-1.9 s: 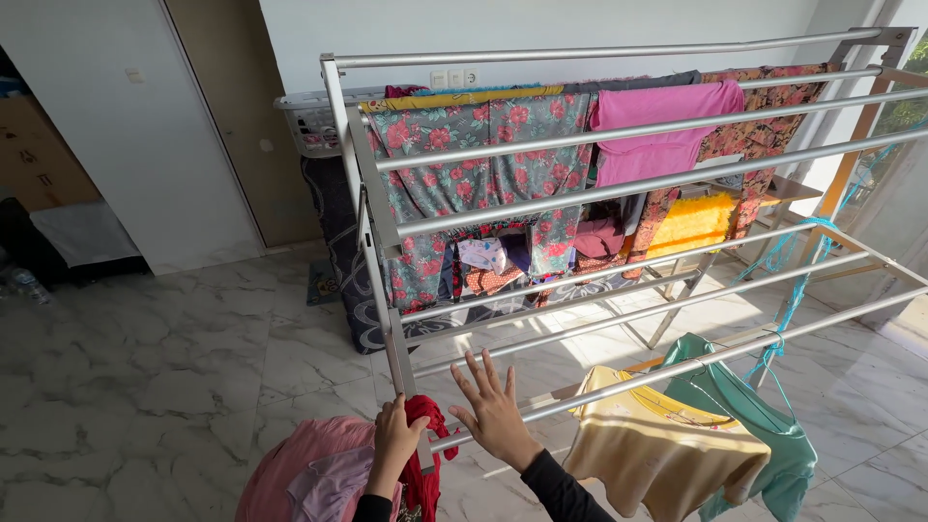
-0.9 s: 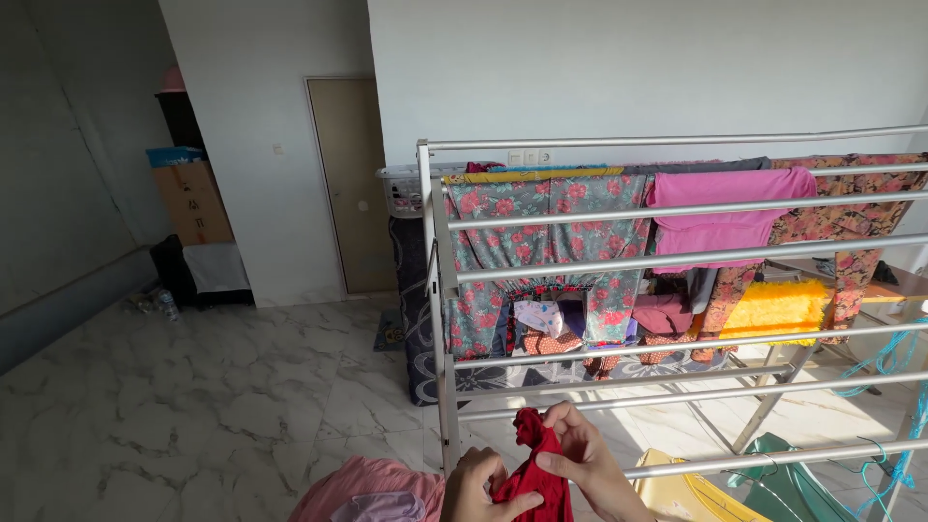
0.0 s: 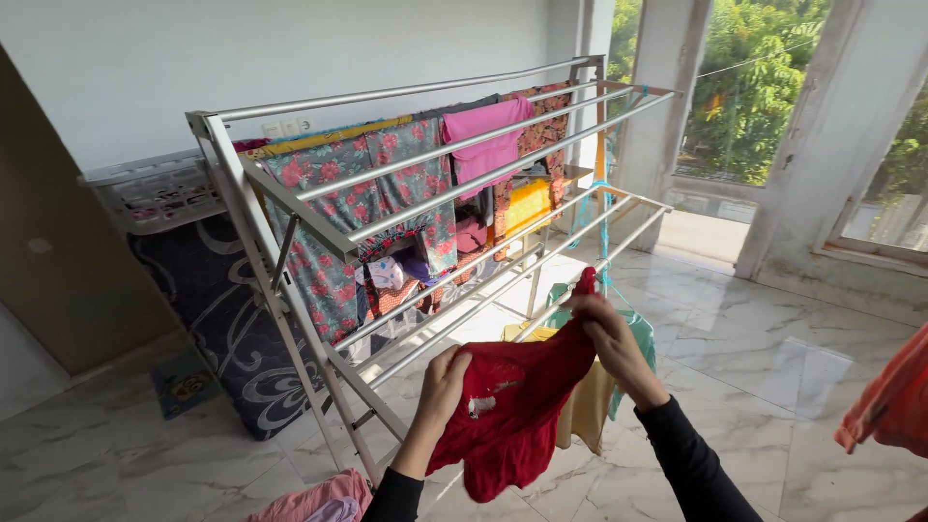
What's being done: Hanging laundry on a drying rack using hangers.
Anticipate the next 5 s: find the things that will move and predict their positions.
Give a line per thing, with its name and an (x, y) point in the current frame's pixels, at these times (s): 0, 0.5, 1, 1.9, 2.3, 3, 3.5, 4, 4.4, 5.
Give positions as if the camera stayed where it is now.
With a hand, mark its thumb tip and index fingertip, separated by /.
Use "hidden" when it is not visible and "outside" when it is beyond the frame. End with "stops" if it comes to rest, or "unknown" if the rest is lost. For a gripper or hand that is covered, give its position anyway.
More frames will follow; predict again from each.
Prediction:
red T-shirt: (515, 406) (553, 439) (576, 402) (649, 286) (617, 456) (626, 317) (631, 440) (610, 487) (642, 446) (704, 343)
left hand: (466, 350)/(473, 363) (512, 398)/(509, 381) (535, 382)/(520, 378) (525, 316)/(538, 309) (505, 393)/(501, 373) (508, 388)/(511, 385) (499, 365)/(490, 349) (481, 448)/(488, 443) (544, 349)/(534, 362) (712, 245)/(727, 284)
right hand: (583, 322)/(578, 293) (594, 388)/(601, 379) (675, 327)/(676, 326) (772, 346)/(774, 329) (737, 369)/(737, 367) (756, 414)/(754, 411) (798, 349)/(771, 337) (770, 487)/(744, 479) (782, 400)/(771, 402) (676, 395)/(669, 371)

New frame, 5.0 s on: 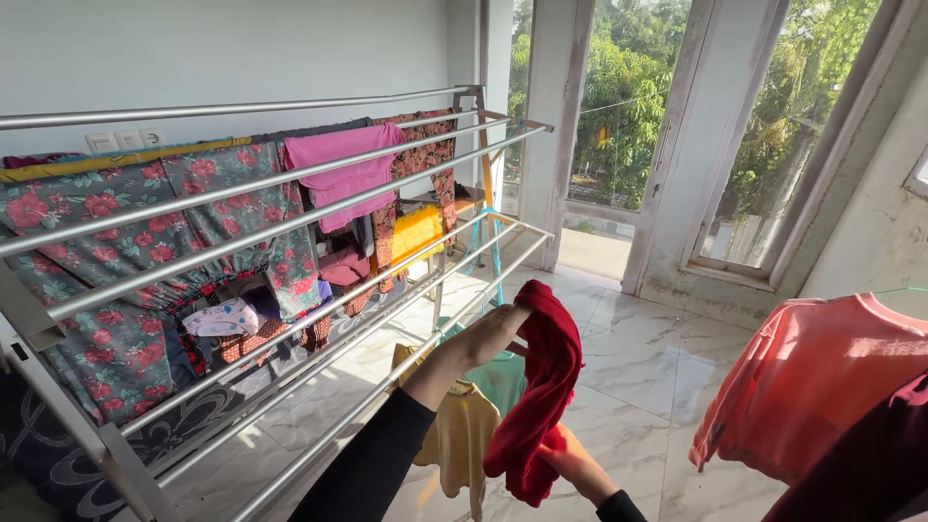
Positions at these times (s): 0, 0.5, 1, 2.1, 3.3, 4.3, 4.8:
red T-shirt: (544, 391) (515, 233) (511, 155) (452, 98) (420, 141) stops
left hand: (531, 295)/(552, 334) (449, 153)/(461, 155) (440, 105)/(440, 99) (412, 71)/(413, 68) (376, 102)/(363, 99) (387, 129)/(382, 126) (362, 132)/(364, 134)
right hand: (528, 444)/(526, 416) (576, 263)/(579, 254) (598, 153)/(601, 146) (482, 75)/(485, 70) (445, 98)/(440, 100) (448, 118)/(444, 119) (446, 107)/(442, 107)

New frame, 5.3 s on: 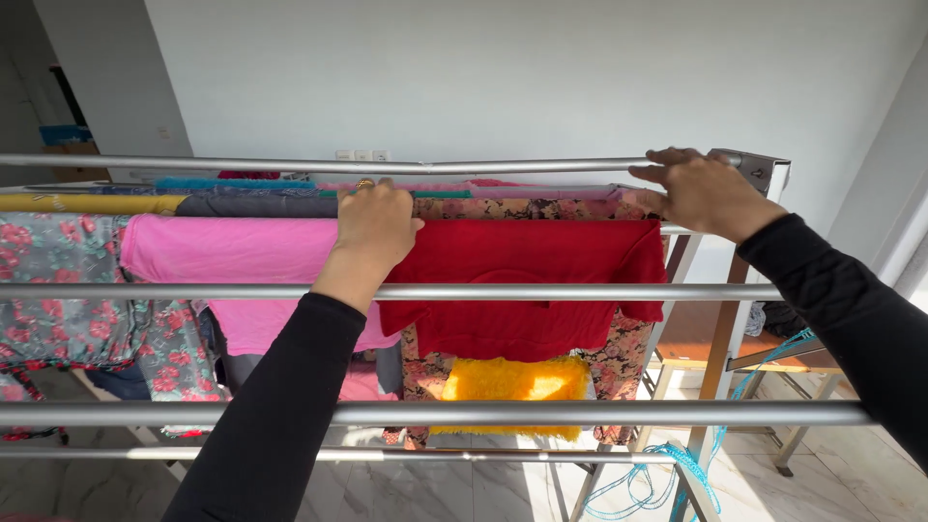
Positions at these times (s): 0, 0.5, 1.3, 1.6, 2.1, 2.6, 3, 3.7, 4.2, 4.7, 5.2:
red T-shirt: (519, 283) (425, 342) hidden hidden hidden hidden hidden hidden hidden hidden hidden
left hand: (416, 228)/(396, 219) (270, 371)/(200, 286) outside outside outside outside outside outside outside outside (57, 193)/(69, 179)
right hand: (629, 204)/(637, 178) (425, 378)/(430, 275) outside outside outside outside outside outside outside outside/(10, 272) (66, 212)/(79, 195)

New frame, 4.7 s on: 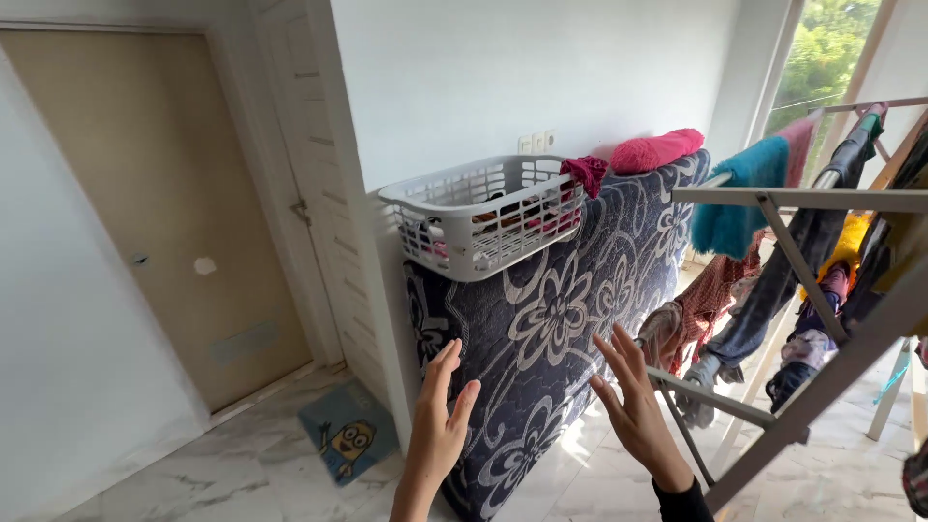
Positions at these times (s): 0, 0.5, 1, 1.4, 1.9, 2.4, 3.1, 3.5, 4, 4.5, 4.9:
rust-brown undergarment: hidden (480, 204) (480, 204) (480, 204) (489, 222) (457, 151) (459, 142) (477, 140) (503, 154) (482, 239) (482, 239)
black bra: hidden (502, 200) (502, 200) (496, 212) (505, 228) (474, 184) (472, 162) (495, 132) (490, 123) (474, 148) (498, 204)
black and beige sock: hidden hidden hidden hidden hidden (439, 141) (448, 124) (449, 112) (432, 121) (437, 129) (426, 192)
white patterned undergarment with black trim: hidden (454, 209) (454, 209) (454, 209) (454, 209) (445, 194) (445, 182) (445, 192) (442, 219) (442, 239) (442, 239)
left hand: (475, 381)/(458, 344) (444, 232)/(439, 207) (461, 181)/(457, 164) (455, 215)/(451, 189) (459, 224)/(448, 201) (451, 166)/(417, 132) (463, 152)/(437, 118) (455, 137)/(451, 138) (424, 137)/(410, 128) (430, 143)/(430, 138) (420, 198)/(423, 194)
right hand: (592, 378)/(591, 340) (533, 244)/(535, 215) (497, 173)/(497, 156) (492, 215)/(481, 200) (478, 229)/(461, 222) (465, 147)/(452, 143) (483, 114)/(479, 104) (511, 96)/(507, 92) (502, 123)/(491, 104) (481, 127)/(478, 121) (488, 183)/(488, 190)

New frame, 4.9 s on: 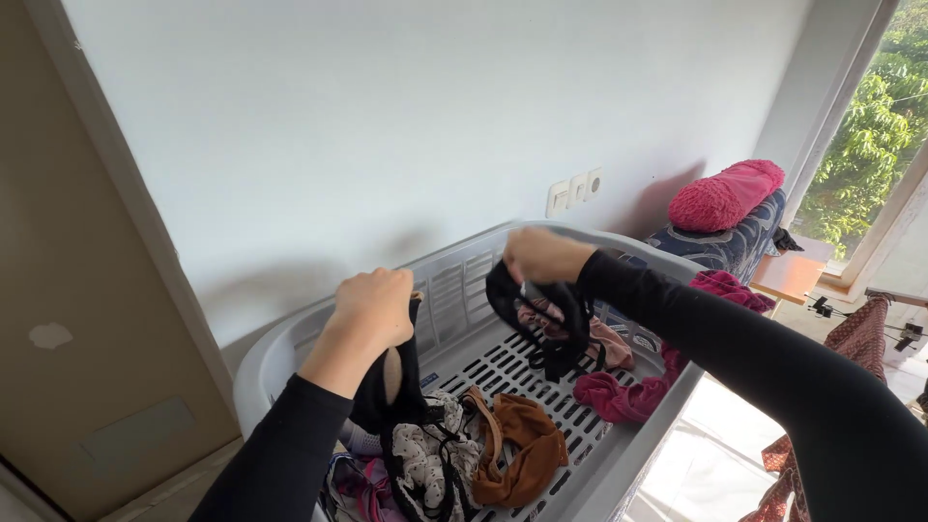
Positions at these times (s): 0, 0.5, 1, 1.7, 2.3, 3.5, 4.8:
magenta underwear: (722, 299) (722, 299) (722, 299) (722, 299) (700, 339) hidden hidden
rust-brown undergarment: (518, 449) (502, 418) (367, 283) (400, 311) (393, 291) hidden hidden
black bra: (539, 312) (522, 362) (424, 274) (461, 301) (432, 258) outside hidden
black and beige sock: (392, 380) (383, 418) (383, 418) (383, 418) (383, 418) (383, 418) hidden
pale pink underwear: (606, 345) (606, 345) (606, 345) (514, 303) (405, 159) outside hidden
left hand: (385, 322)/(393, 306) (440, 334)/(417, 306) (431, 254)/(405, 221) (457, 293)/(450, 259) (435, 210)/(393, 127) outside unknown
right hand: (521, 268)/(521, 280) (505, 374)/(499, 363) (428, 211)/(404, 202) (485, 248)/(483, 253) (691, 307)/(697, 298) unknown

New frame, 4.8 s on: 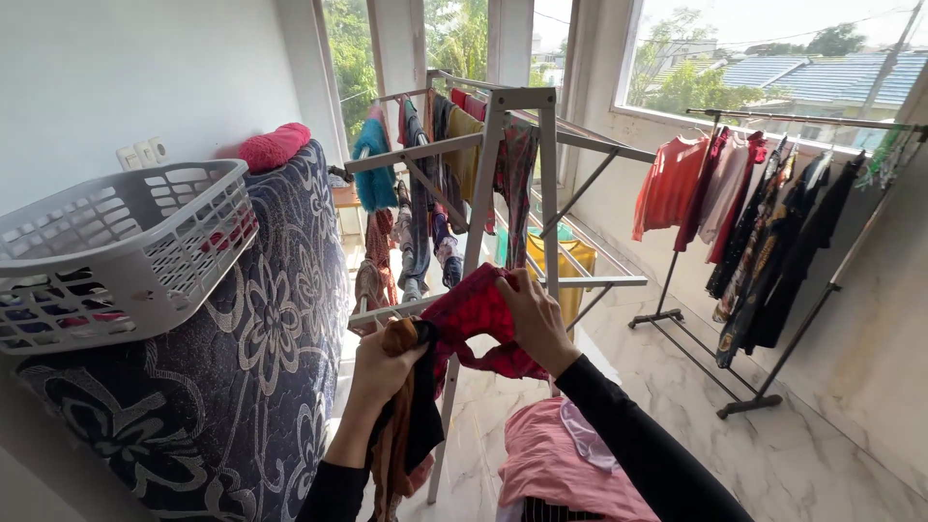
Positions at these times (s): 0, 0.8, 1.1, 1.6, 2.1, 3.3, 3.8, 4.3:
magenta underwear: (478, 319) (752, 372) (818, 378) (889, 363) (852, 351) (785, 176) (737, 236) (682, 180)
rust-brown undergarment: (396, 406) (664, 469) (751, 452) (776, 425) (789, 351) (732, 244) (710, 259) (648, 195)
black bra: (423, 406) (598, 440) (719, 449) (745, 391) (763, 337) (685, 236) (701, 271) (635, 225)
pale pink underwear: (418, 467) hidden hidden hidden hidden (699, 196) hidden hidden
left hand: (427, 345)/(423, 331) (672, 441)/(709, 400) (757, 386)/(775, 357) (821, 400)/(846, 396) (805, 310)/(826, 304) (722, 234)/(721, 231) (695, 234)/(701, 225) (639, 193)/(644, 180)
right hand: (504, 312)/(501, 278) (793, 339)/(745, 297) (906, 345)/(831, 317) outside (911, 329)/(889, 332) (846, 206)/(833, 206) (772, 216)/(768, 213) (717, 171)/(714, 164)

